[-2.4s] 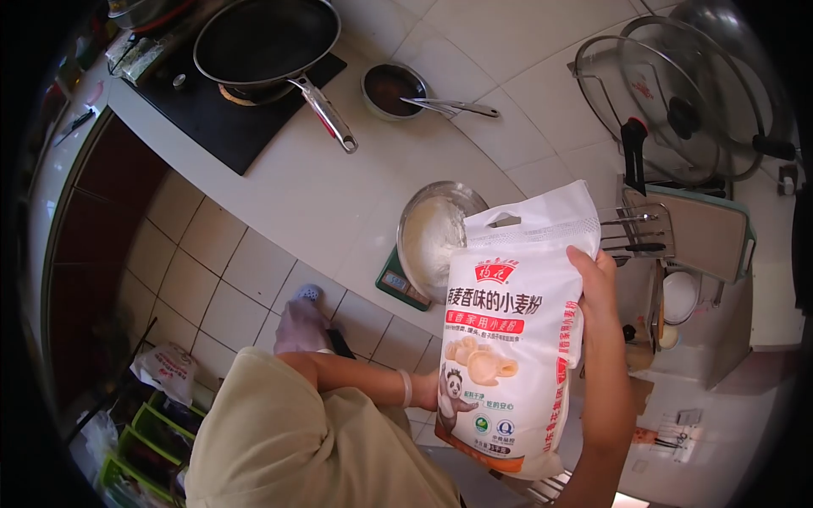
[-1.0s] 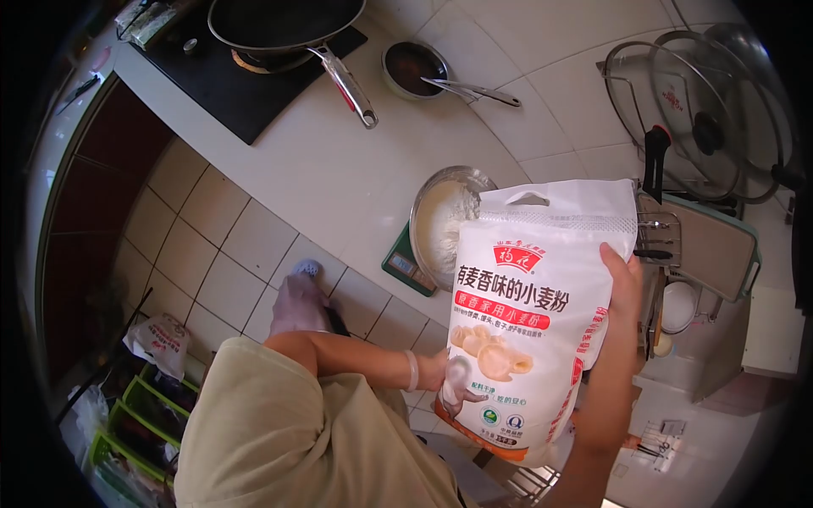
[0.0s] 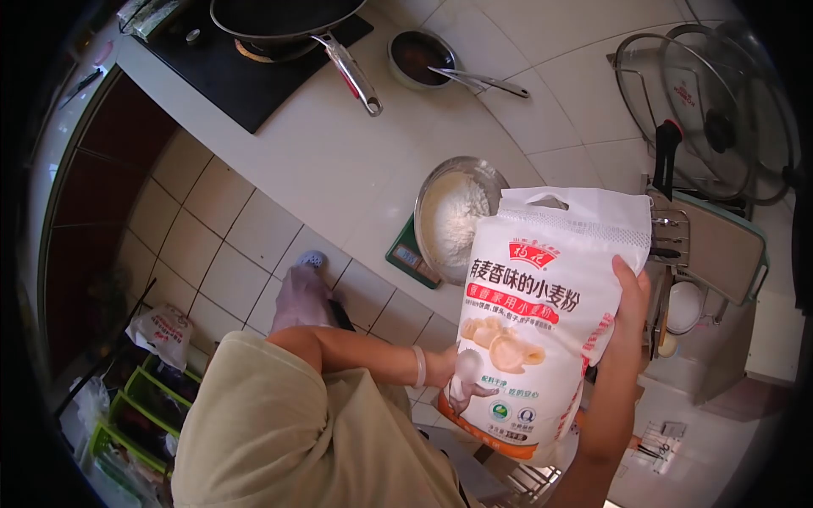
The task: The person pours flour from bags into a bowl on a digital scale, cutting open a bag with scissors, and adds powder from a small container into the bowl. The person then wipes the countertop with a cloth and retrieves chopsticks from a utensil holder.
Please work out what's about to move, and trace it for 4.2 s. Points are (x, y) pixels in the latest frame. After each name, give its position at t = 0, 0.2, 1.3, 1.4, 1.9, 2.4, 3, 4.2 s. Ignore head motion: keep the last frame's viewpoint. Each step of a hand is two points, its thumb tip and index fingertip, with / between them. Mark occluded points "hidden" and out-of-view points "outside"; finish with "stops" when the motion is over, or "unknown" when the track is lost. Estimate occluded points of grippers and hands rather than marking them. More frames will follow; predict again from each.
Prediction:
right hand: (615, 260)/(612, 248) (616, 260)/(612, 247) (618, 261)/(614, 249) (616, 257)/(611, 246) (611, 264)/(609, 250) (608, 266)/(605, 254) (615, 282)/(614, 268) (622, 284)/(622, 269)

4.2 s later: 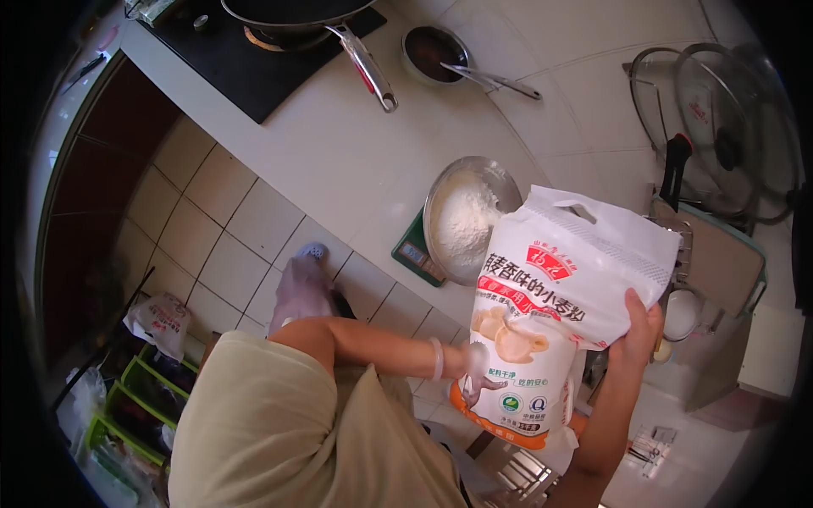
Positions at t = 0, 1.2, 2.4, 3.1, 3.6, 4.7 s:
white flour bag with red label: (553, 317) (543, 320) (522, 327) (533, 320) (512, 329) (520, 325)
left hand: (502, 356)/(515, 360) (504, 360)/(513, 364) (468, 293)/(468, 289) (609, 277)/(603, 267) (603, 320)/(600, 311) (605, 241)/(600, 249)
right hand: (629, 290)/(629, 275) (621, 294)/(620, 282) (597, 378)/(605, 359) (588, 377)/(604, 361) (551, 393)/(561, 385) (609, 342)/(598, 357)

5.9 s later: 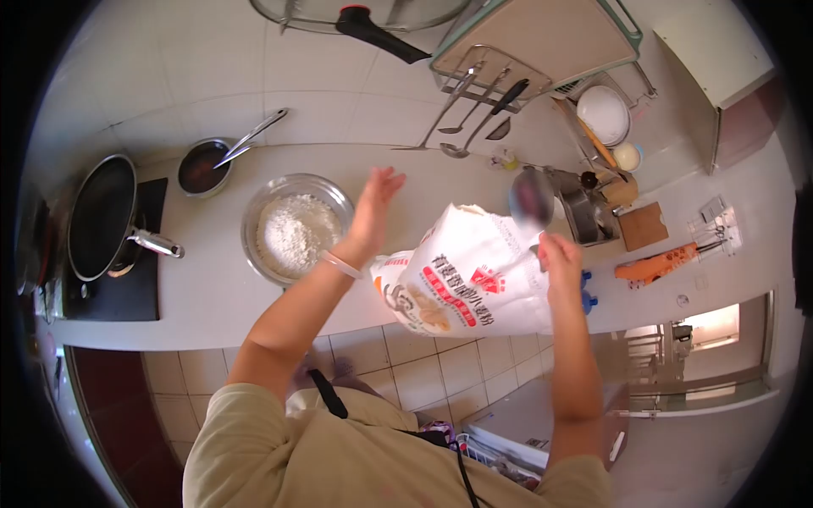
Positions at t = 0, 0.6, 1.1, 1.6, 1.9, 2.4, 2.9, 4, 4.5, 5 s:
small white cup of powder: hidden hidden hidden hidden hidden hidden hidden (109, 456) (218, 476) (283, 460)
left hand: (375, 173)/(394, 176) (226, 332)/(231, 308) (197, 433)/(185, 412) (156, 499)/(148, 487) (137, 499)/(138, 496) unknown
right hand: (543, 234)/(542, 253) (530, 234)/(537, 233) (546, 259)/(570, 211) (544, 257)/(589, 214) (523, 207)/(554, 175) unknown

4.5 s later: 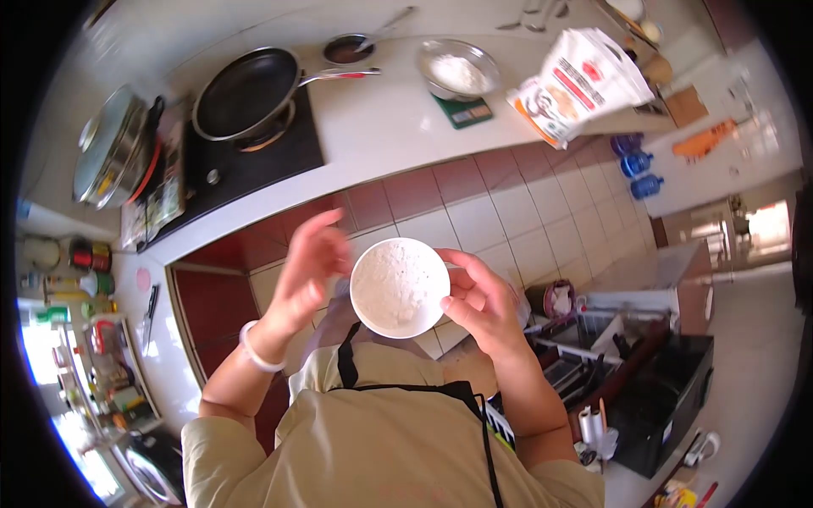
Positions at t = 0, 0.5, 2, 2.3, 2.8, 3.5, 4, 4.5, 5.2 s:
small white cup of powder: (399, 287) (475, 246) (630, 236) (626, 250) (587, 279) (566, 295) (580, 283) (624, 275) (666, 213)
left hand: (327, 294)/(345, 229) (501, 163)/(526, 184) (676, 199)/(676, 214) (669, 232)/(667, 245) (617, 282)/(613, 289) (591, 297)/(587, 300) (607, 279)/(602, 288) (655, 256)/(659, 269) (681, 182)/(687, 192)
right hand: (444, 300)/(441, 253) (543, 217)/(546, 198) (675, 221)/(677, 208) (665, 242)/(667, 237) (608, 281)/(609, 280) (579, 296)/(579, 296) (576, 299)/(577, 300) (603, 303)/(604, 306) (688, 202)/(688, 192)

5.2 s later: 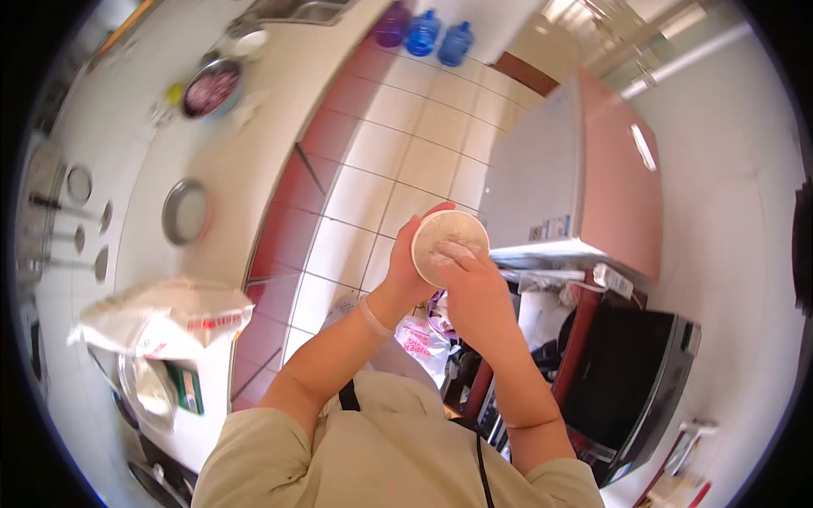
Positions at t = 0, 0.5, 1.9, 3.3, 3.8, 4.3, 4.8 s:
white flour bag with red label: (165, 320) (165, 320) (165, 320) (157, 289) (139, 303) (130, 304) (126, 306)
small white cup of powder: (450, 246) (312, 261) (147, 295) (147, 306) stops
left hand: (413, 214)/(451, 204) (188, 311)/(210, 271) (135, 458)/(129, 435) (147, 317)/(157, 301) (190, 323)/(192, 296) (190, 335)/(185, 296) (192, 334)/(179, 296)
right hand: (453, 281)/(438, 253) (244, 373)/(231, 371) (116, 342)/(106, 331) (151, 315)/(144, 301) (87, 321)/(88, 316) (83, 313)/(87, 307) (80, 317)/(84, 311)

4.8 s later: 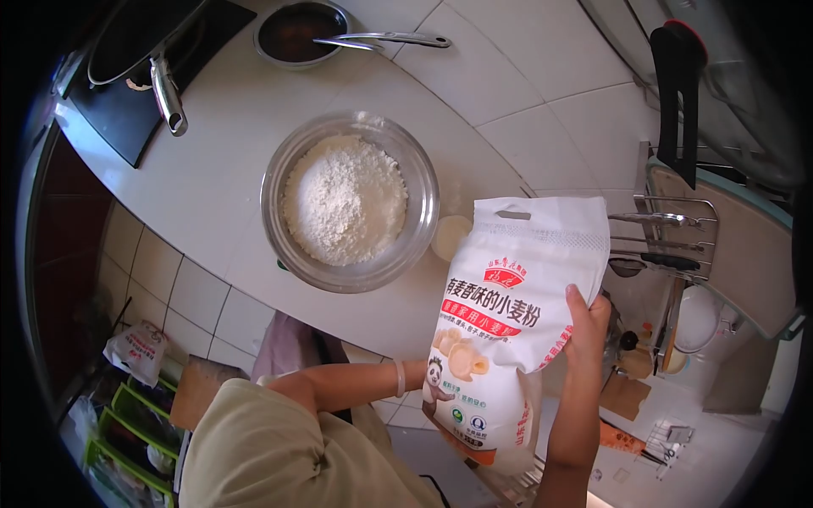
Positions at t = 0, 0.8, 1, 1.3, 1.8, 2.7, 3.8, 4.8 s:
white flour bag with red label: (511, 328) (522, 370) (535, 371) (505, 367) (526, 400) (542, 447) outside (108, 339)
left hand: (444, 393)/(473, 367) (439, 369)/(452, 354) (448, 352)/(457, 337) (465, 316)/(458, 310) (568, 292)/(567, 322) (534, 375)/(529, 372) outside/(328, 506) (136, 374)/(140, 379)
right hand: (571, 291)/(564, 287) (569, 411)/(569, 399) (570, 424)/(577, 409) (527, 422)/(542, 408) (561, 461)/(600, 438) (558, 459)/(561, 461) outside (120, 347)/(126, 349)

